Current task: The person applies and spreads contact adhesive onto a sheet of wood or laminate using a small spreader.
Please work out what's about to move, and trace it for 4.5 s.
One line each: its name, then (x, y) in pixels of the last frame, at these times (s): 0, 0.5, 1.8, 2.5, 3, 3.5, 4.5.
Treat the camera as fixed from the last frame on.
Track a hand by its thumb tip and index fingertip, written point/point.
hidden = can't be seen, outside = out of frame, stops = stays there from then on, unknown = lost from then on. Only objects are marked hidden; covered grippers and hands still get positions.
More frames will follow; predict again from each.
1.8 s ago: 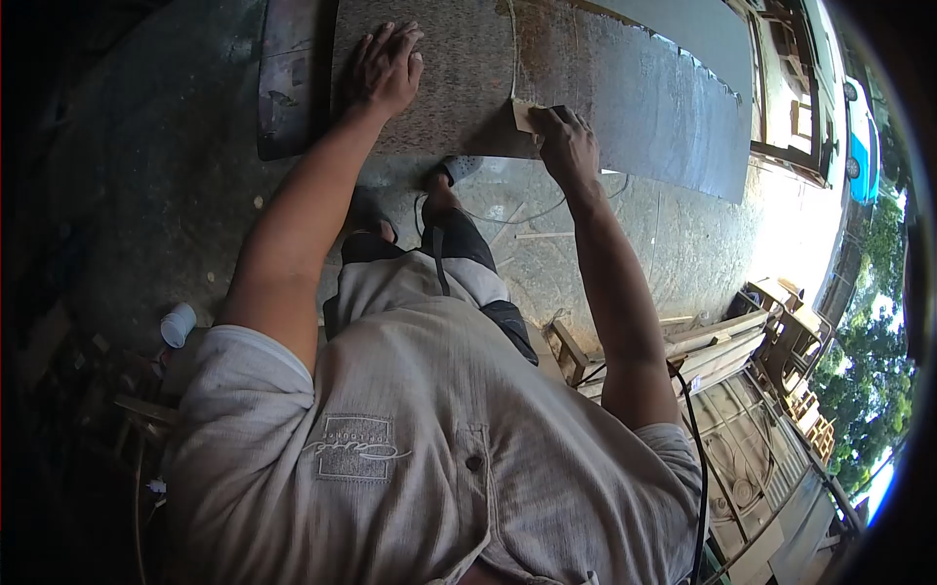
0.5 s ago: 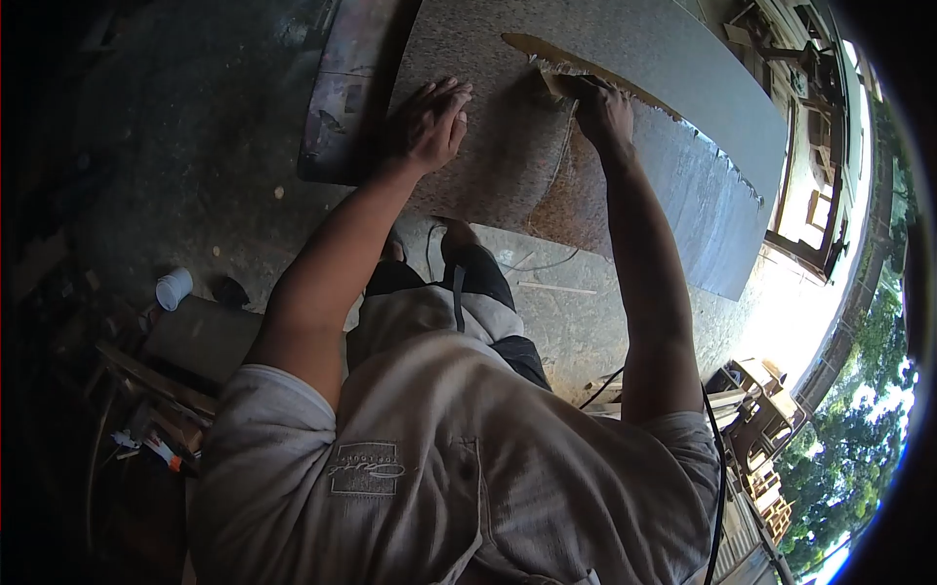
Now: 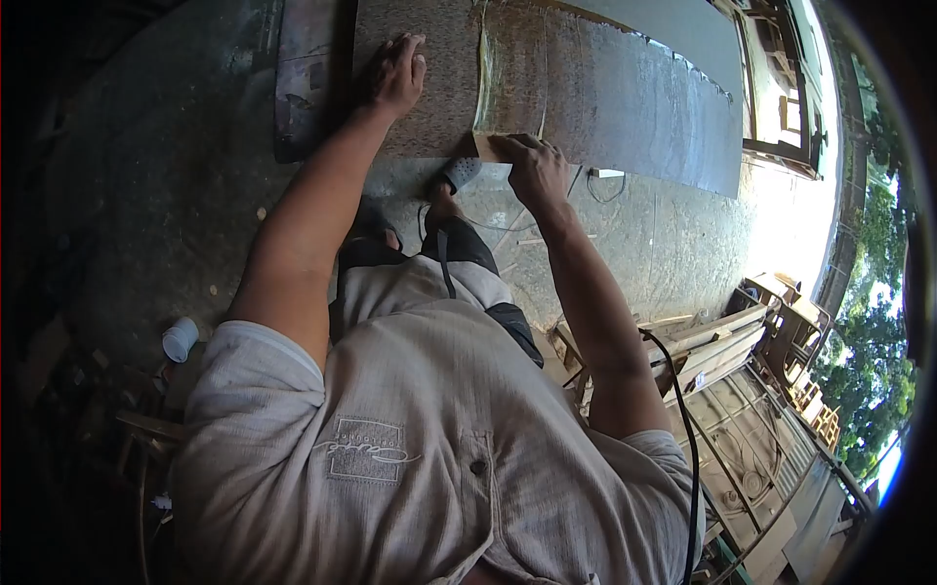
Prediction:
small flat rectangular glue spreader: (493, 146) (426, 50) (561, 49) (611, 59) (593, 74) (563, 116) (488, 55)
left hand: (420, 56)/(422, 40) (362, 101)/(362, 80) (370, 85)/(362, 77) stops
right hand: (518, 157)/(495, 141) (458, 61)/(433, 39) (579, 58)/(561, 45) (621, 71)/(616, 58) (615, 84)/(596, 71) (576, 131)/(563, 113) (516, 60)/(494, 51)

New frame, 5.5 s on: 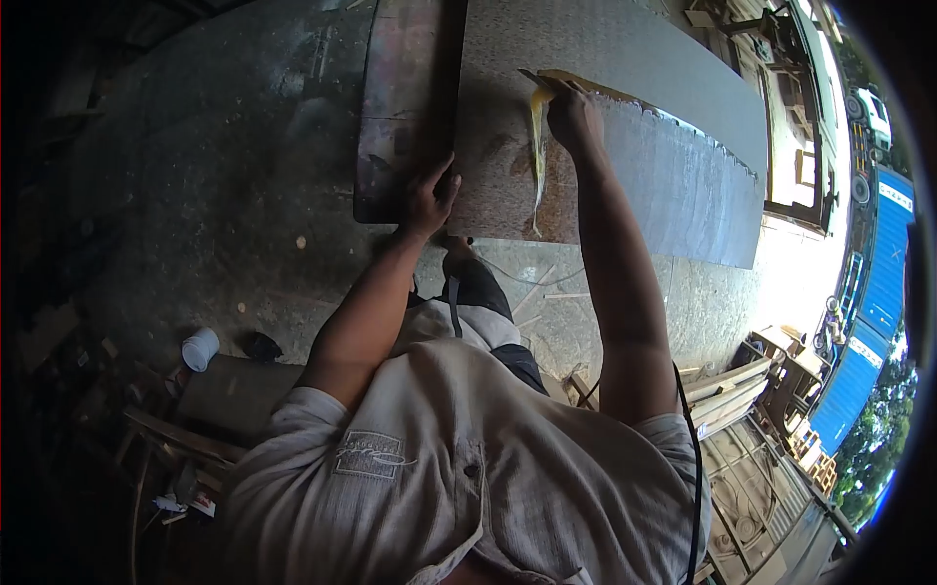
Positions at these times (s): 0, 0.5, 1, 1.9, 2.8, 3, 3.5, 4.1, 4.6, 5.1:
small flat rectangular glue spreader: (542, 82) (532, 80) (519, 195) (500, 66) (500, 189) (494, 232) (579, 146) (513, 25) (478, 97) (499, 69)
left hand: (459, 177)/(453, 153) (460, 177)/(452, 155) (461, 178)/(455, 157) (456, 177)/(451, 154) (439, 170)/(446, 156) (438, 169)/(446, 156) (456, 191)/(450, 168) stops
right hand: (557, 96)/(542, 77) (558, 91)/(532, 76) (535, 204)/(522, 191) (519, 76)/(499, 61) (522, 198)/(499, 188) (514, 243)/(497, 227) (582, 153)/(573, 133) (527, 34)/(498, 21) (497, 111)/(478, 91) (519, 86)/(497, 68)

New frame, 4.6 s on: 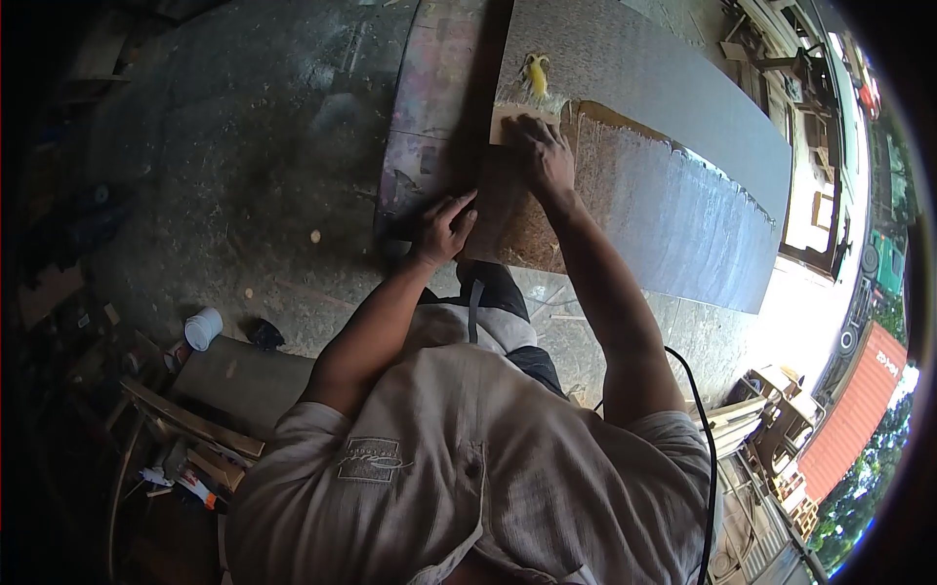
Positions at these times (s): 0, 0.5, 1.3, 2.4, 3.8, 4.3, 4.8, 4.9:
small flat rectangular glue spreader: (511, 124) (535, 98) (495, 161) (538, 198) (499, 95) (469, 124) (481, 152) (476, 170)
left hand: (475, 215)/(475, 195) (476, 215)/(476, 193) (451, 200)/(461, 189) (370, 275)/(379, 274) (447, 272)/(456, 269) (458, 264)/(459, 252) (461, 260)/(461, 265) (459, 261)/(459, 265)
right hand: (529, 141)/(511, 118) (554, 119)/(533, 97) (520, 180)/(496, 158) (546, 220)/(539, 190) (517, 113)/(496, 92) (490, 132)/(468, 119) (506, 165)/(484, 149) (502, 187)/(478, 169)

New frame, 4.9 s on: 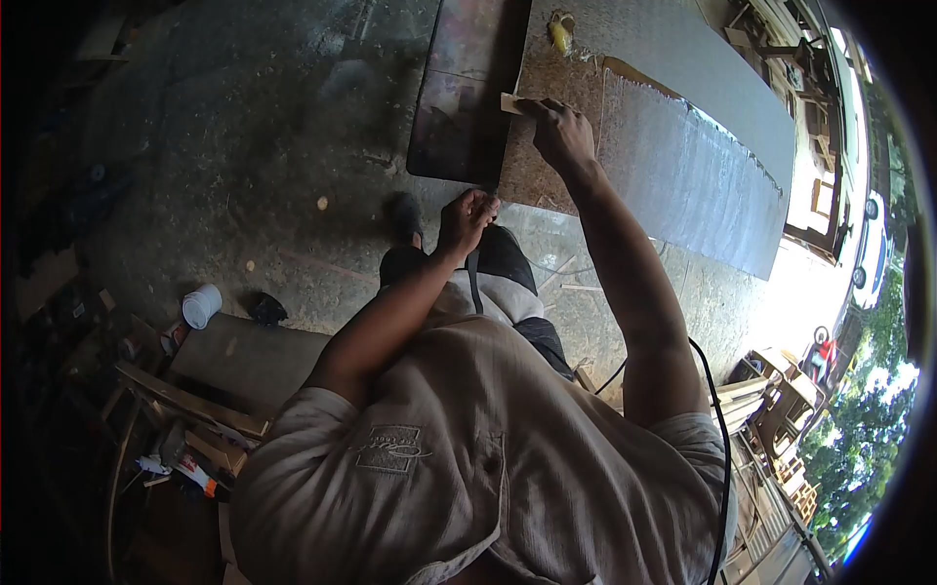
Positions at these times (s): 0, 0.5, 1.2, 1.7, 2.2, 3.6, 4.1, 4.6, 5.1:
small flat rectangular glue spreader: (518, 105) (506, 192) (613, 99) (597, 85) (569, 160) outside (588, 68) (500, 208) (752, 58)
left hand: (495, 200)/(493, 206) (449, 196)/(450, 198) (452, 162)/(454, 166) (510, 113)/(507, 106) (507, 113)/(506, 106) (513, 109)/(508, 105) (521, 96)/(515, 88) stops
right hand: (543, 123)/(520, 105) (530, 205)/(510, 188) (620, 118)/(619, 101) (619, 106)/(600, 82) (589, 175)/(573, 157) (583, 9)/outside (613, 86)/(588, 63) (510, 223)/(505, 205) (755, 75)/(748, 55)

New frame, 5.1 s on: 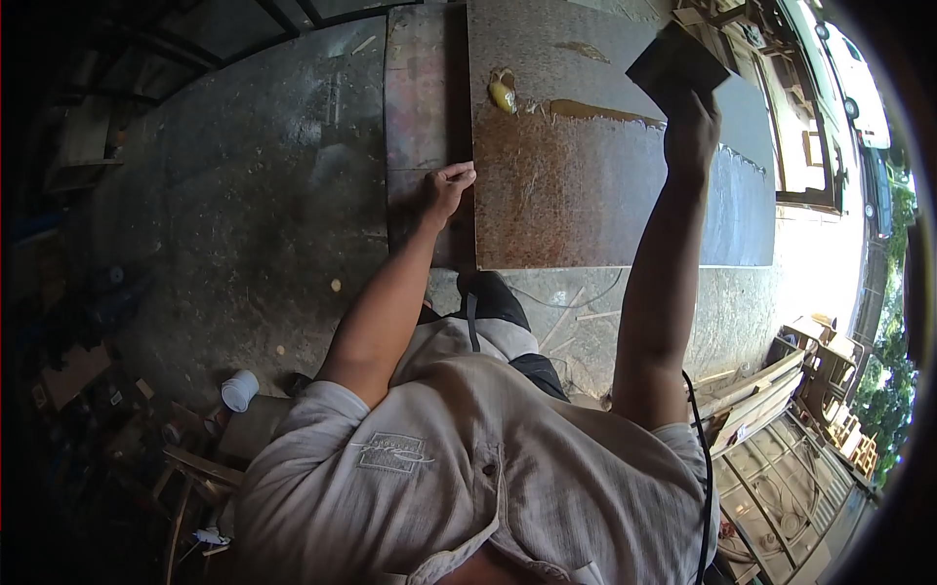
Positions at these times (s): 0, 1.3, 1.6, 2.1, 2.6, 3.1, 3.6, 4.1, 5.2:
small flat rectangular glue spreader: (676, 69) (526, 183) (510, 168) (542, 279) (579, 153) (549, 246) (513, 273) (566, 145) (525, 308)
right hand: (682, 87)/(672, 66) (556, 196)/(530, 181) (524, 178)/(513, 168) (547, 294)/(541, 270) (588, 157)/(582, 158) (563, 269)/(553, 254) (524, 293)/(516, 269) (581, 162)/(575, 146) (517, 306)/(523, 302)

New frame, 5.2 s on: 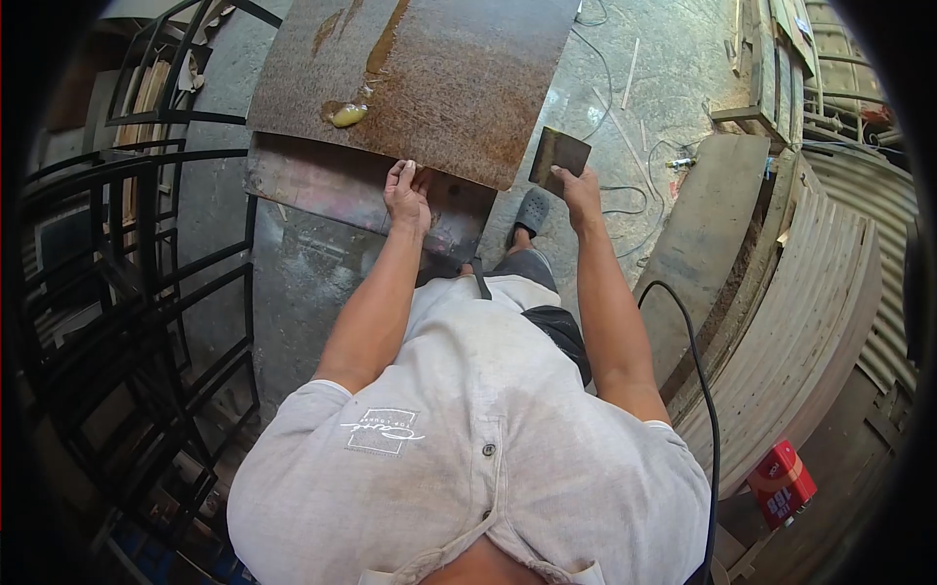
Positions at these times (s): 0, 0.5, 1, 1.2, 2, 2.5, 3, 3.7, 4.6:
small flat rectangular glue spreader: (559, 161) (554, 168) (532, 191) (514, 203) (500, 204) (526, 229) (559, 199) (465, 156) (262, 77)
left hand: (410, 163)/(405, 162) (411, 165)/(404, 162) (412, 163)/(405, 162) (413, 164)/(406, 163) (417, 162)/(412, 161) (410, 174)/(411, 165) (356, 241)/(361, 230) (232, 239)/(259, 239) (205, 131)/(216, 140)
right hand: (552, 167)/(553, 159) (543, 175)/(548, 165) (531, 201)/(530, 182) (520, 216)/(517, 198) (519, 214)/(506, 192) (519, 243)/(515, 226) (554, 198)/(557, 189) (460, 152)/(468, 142) (264, 73)/(271, 68)

